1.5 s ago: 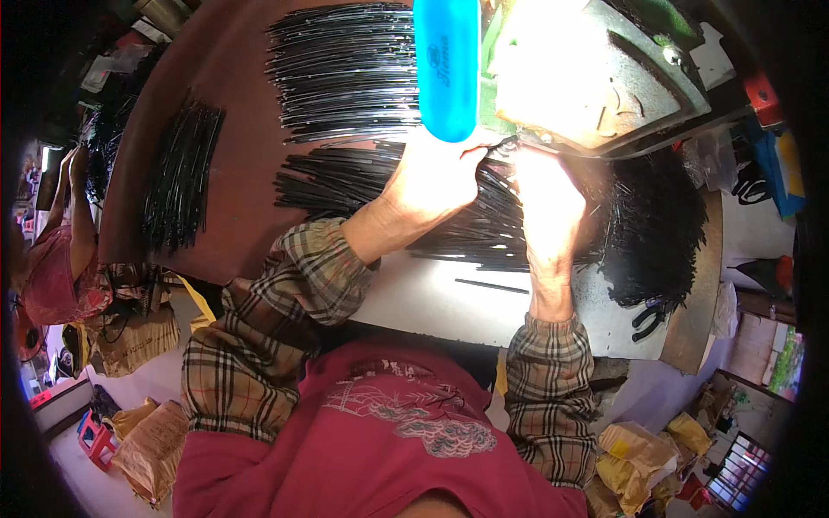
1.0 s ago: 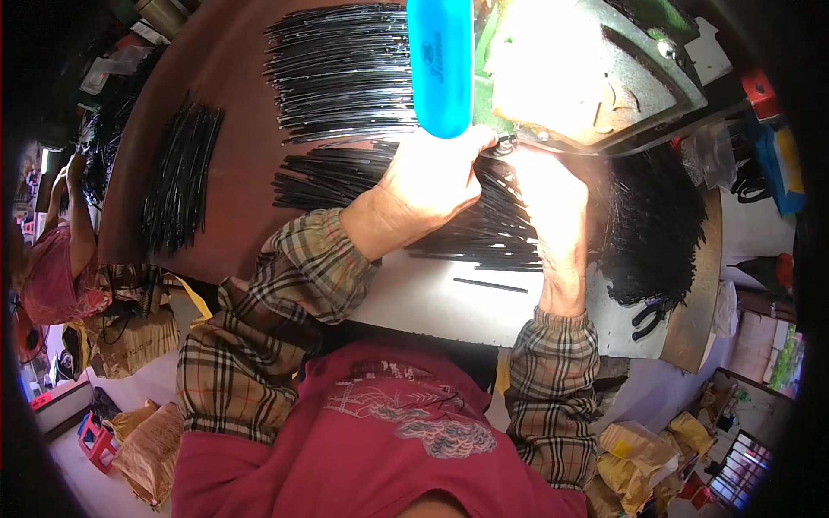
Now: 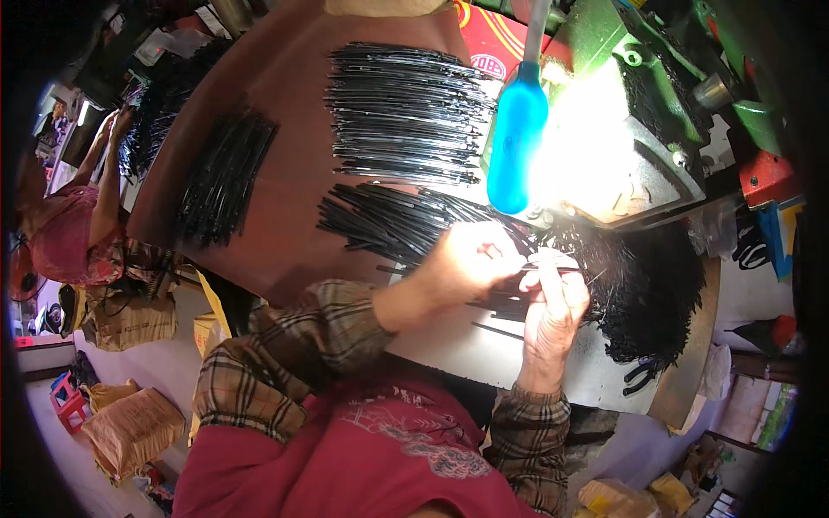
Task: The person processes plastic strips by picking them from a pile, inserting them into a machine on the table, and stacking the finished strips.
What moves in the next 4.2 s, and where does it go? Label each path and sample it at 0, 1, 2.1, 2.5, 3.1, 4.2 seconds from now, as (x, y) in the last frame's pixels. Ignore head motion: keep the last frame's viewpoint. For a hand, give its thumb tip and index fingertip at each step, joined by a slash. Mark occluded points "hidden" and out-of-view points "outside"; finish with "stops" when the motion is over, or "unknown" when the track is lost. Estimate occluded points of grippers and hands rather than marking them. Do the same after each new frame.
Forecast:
black ribbed strip: (534, 268) hidden (518, 218) (521, 212) (528, 211) (515, 220)
left hand: (517, 261)/(512, 260) (473, 209)/(476, 196) (502, 227)/(510, 216) (509, 226)/(518, 206) (495, 245)/(522, 210) (511, 219)/(509, 214)
right hand: (548, 261)/(544, 256) (526, 245)/(517, 231) (528, 244)/(519, 234) (535, 235)/(526, 228) (543, 231)/(533, 227) (560, 230)/(556, 230)

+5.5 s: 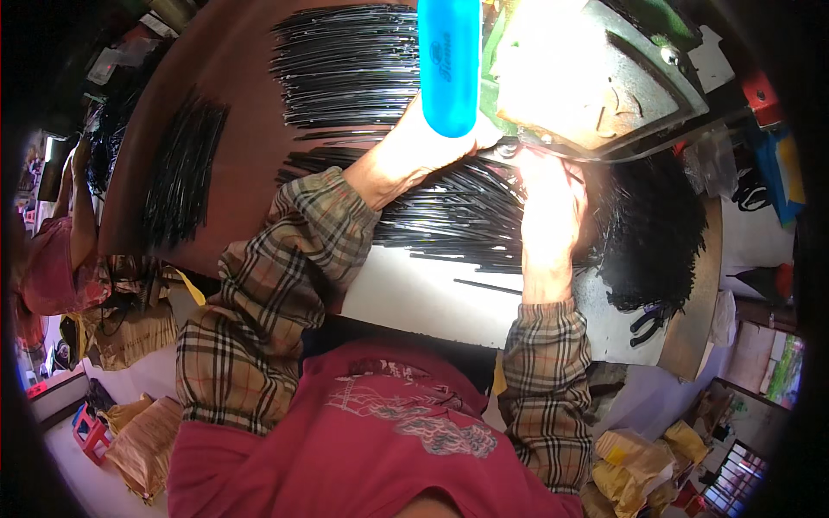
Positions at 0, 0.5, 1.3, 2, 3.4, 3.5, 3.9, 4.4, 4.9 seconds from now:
black ribbed strip: (492, 155) (491, 156) (497, 145) (441, 260) (446, 233) (446, 231) (452, 228) (461, 220) (455, 223)
thin black rod: hidden hidden hidden hidden (470, 254) (470, 254) (478, 251) (487, 246) (489, 249)
left hand: (483, 131)/(491, 141) (479, 123)/(488, 138) (489, 120)/(477, 141) (448, 222)/(450, 218) (491, 189)/(493, 176) (493, 188)/(495, 177) (501, 182)/(503, 174) (507, 175)/(511, 164) (484, 204)/(491, 192)
right hand: (553, 160)/(552, 155) (552, 158)/(549, 153) (550, 155)/(550, 149) (626, 277)/(632, 270) (498, 174)/(497, 175) (499, 173)/(496, 175) (503, 167)/(499, 168) (522, 158)/(508, 160) (523, 155)/(510, 163)

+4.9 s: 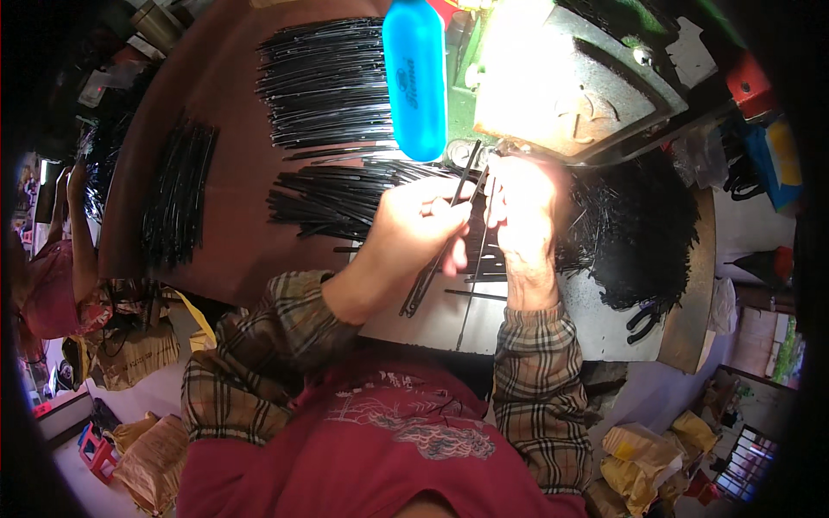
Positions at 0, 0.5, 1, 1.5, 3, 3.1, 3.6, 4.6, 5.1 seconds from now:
black ribbed strip: (443, 236) (440, 221) (452, 216) (454, 223) hidden hidden hidden hidden hidden
black ribbed strip: (477, 294) (477, 294) (477, 294) (477, 294) (472, 267) (472, 263) (451, 229) (467, 182) (459, 181)
thin black rod: (479, 259) (447, 254) (456, 246) (468, 257) hidden hidden hidden hidden hidden
left hand: (471, 215)/(477, 202) (456, 234)/(453, 238) (467, 222)/(465, 223) (471, 219)/(482, 225) (456, 269)/(459, 265) (463, 264)/(467, 260) (450, 248)/(464, 235) (454, 194)/(453, 187) (456, 188)/(458, 171)
right hand: (508, 163)/(495, 172) (492, 178)/(483, 179) unknown

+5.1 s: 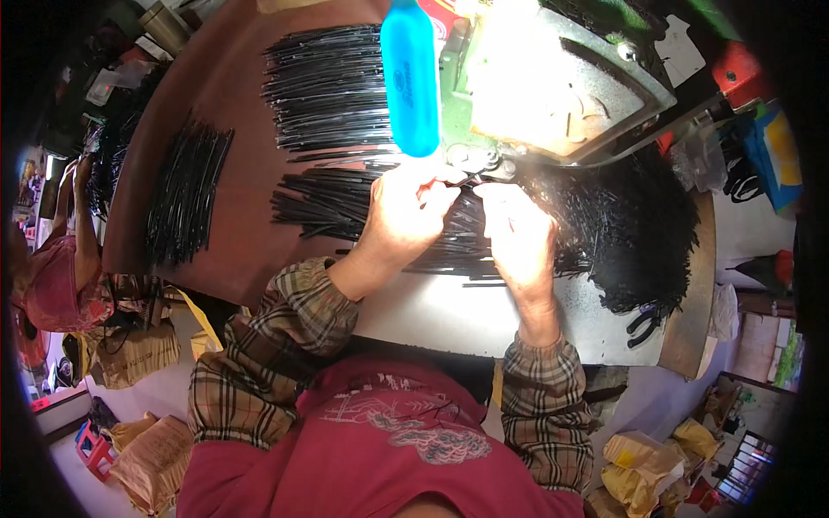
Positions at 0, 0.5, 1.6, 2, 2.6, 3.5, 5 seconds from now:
black ribbed strip: (459, 185) (474, 165) (478, 162) (477, 172) (490, 222) hidden (481, 164)
left hand: (455, 192)/(457, 175) (464, 181)/(469, 163) (458, 185)/(480, 151) (480, 178)/(482, 159) (481, 214)/(482, 213) (428, 155)/(439, 148) (461, 184)/(472, 158)
right hand: (496, 200)/(486, 192) (501, 183)/(493, 177) (510, 179)/(495, 175) (501, 191)/(493, 184) (516, 221)/(511, 209) (517, 215)/(509, 205) (506, 178)/(496, 173)

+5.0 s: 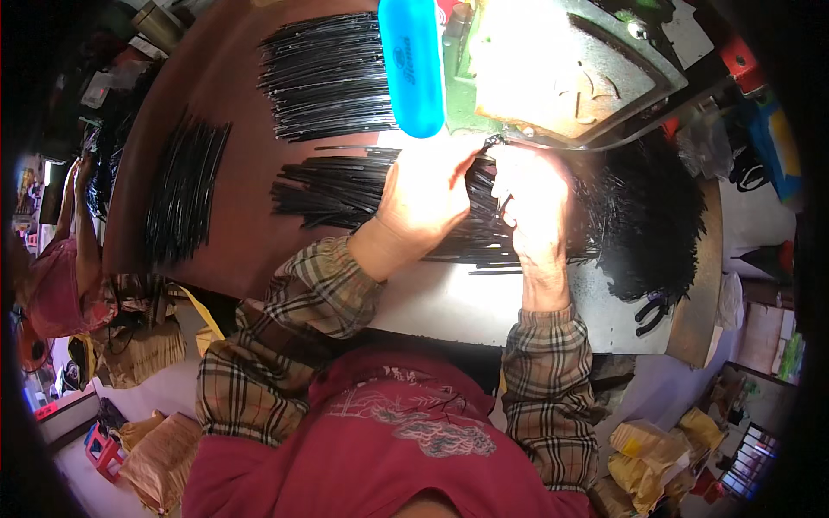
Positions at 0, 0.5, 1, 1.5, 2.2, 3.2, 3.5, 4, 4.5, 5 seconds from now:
black ribbed strip: (484, 148) (487, 147) (489, 146) (464, 152) (476, 155) (481, 152) (481, 151) (479, 142) (474, 169) (437, 263)
left hand: (464, 168)/(475, 141) (458, 188)/(482, 142) (458, 177)/(488, 138) (445, 172)/(458, 151) (456, 148)/(456, 148) (472, 128)/(476, 129) (481, 127)/(475, 132) (476, 122)/(467, 131) (436, 154)/(439, 152) (442, 196)/(452, 200)
right hand: (510, 161)/(499, 156) (518, 164)/(501, 157) (518, 163)/(500, 158) (529, 164)/(515, 162) (525, 164)/(515, 166) (542, 155)/(538, 153) (540, 154)/(538, 149) (536, 153)/(533, 146) (528, 183)/(527, 183) (622, 267)/(629, 260)

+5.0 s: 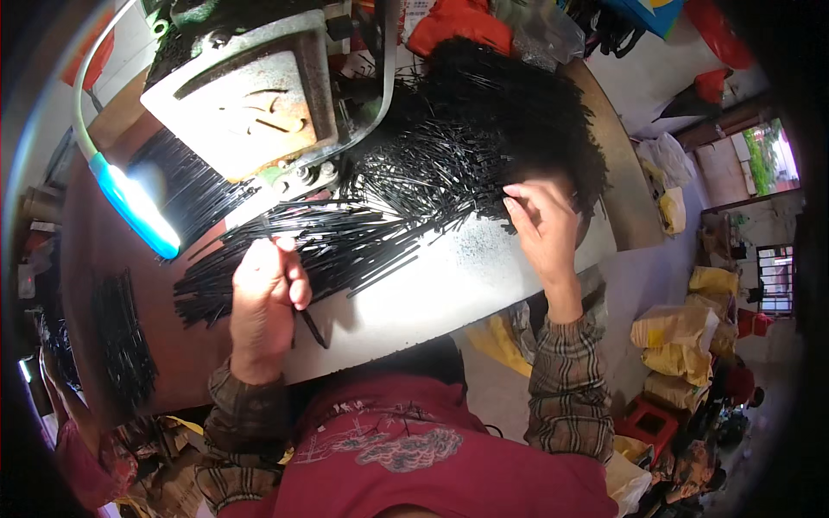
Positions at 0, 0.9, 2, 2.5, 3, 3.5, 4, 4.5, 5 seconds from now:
black ribbed strip: (301, 308) (292, 284) (300, 280) (301, 278) (303, 257) (297, 266) (290, 261) (296, 251) (301, 243)
thin black rod: hidden hidden (343, 281) (343, 281) (341, 267) (341, 270) (341, 272) (317, 279) (318, 270)
left hand: (273, 253)/(287, 249) (296, 236)/(297, 209) (306, 224)/(303, 193) (307, 225)/(306, 197) (311, 201)/(315, 190) (305, 213)/(311, 199) (298, 267)/(304, 264) (310, 255)/(312, 258) (311, 245)/(315, 244)
right hand: (510, 202)/(513, 190) (499, 181)/(496, 173) (318, 203)/(316, 200) (319, 203)/(320, 202) (320, 182)/(315, 183) (321, 177)/(313, 185) (319, 176)/(314, 185) (317, 190)/(312, 194) (313, 177)/(307, 178)

